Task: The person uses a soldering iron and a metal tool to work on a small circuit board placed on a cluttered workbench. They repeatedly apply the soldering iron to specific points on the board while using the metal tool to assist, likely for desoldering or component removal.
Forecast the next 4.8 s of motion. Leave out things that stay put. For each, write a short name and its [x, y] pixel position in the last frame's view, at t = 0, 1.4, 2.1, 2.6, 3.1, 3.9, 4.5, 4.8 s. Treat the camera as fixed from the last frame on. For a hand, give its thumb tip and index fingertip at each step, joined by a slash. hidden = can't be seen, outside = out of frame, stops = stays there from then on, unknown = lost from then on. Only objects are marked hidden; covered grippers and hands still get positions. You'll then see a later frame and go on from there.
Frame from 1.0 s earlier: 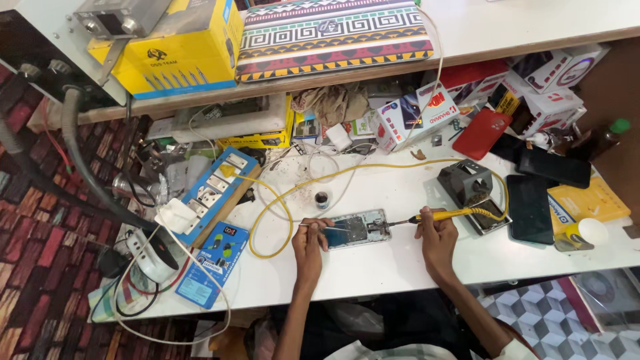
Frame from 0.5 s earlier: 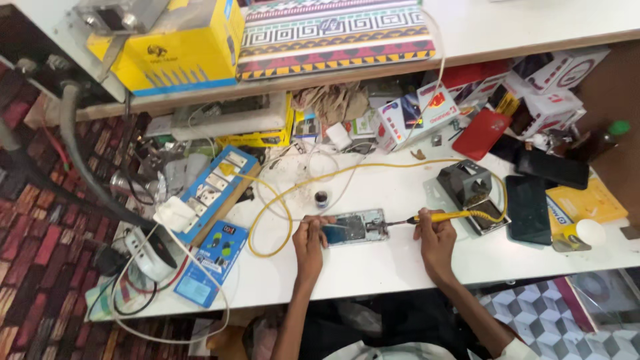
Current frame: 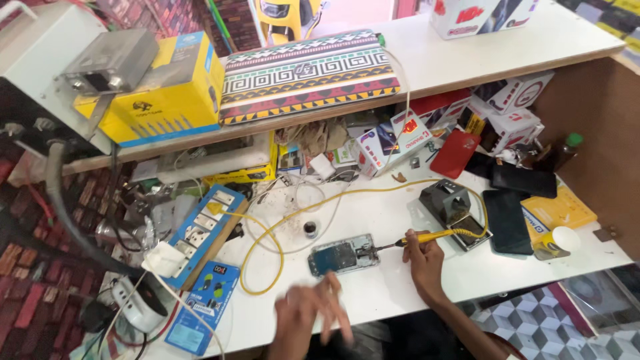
metal tweezers: hidden [313, 227] [327, 254] [320, 251] [321, 251] [321, 254] stops
left hand: [304, 269]/[317, 277] [291, 216]/[305, 221] [315, 242]/[323, 248] [320, 246]/[326, 254] [321, 248]/[328, 254] stops

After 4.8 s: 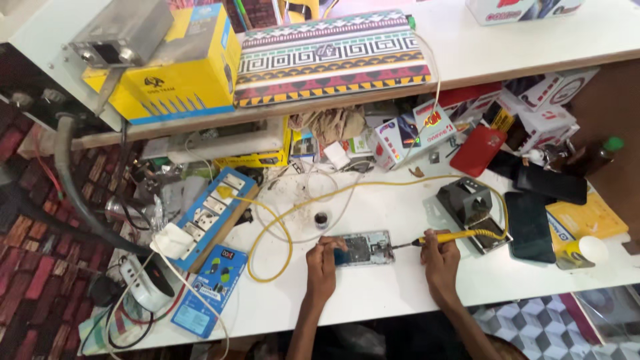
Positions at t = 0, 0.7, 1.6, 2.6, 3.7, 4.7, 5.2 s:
metal tweezers: [331, 244] [327, 204] [335, 232] [335, 236] [335, 231] [334, 237] [333, 238]
left hand: [330, 240]/[340, 246] [284, 210]/[303, 203] [318, 223]/[332, 229] [324, 227]/[335, 230] [332, 224]/[342, 229] [334, 234]/[339, 240] [337, 234]/[344, 240]
right hand: [430, 228]/[426, 236] [428, 229]/[423, 237] [430, 227]/[427, 235] [435, 229]/[433, 236] [436, 227]/[433, 234] [433, 228]/[429, 234] [446, 228]/[438, 233]

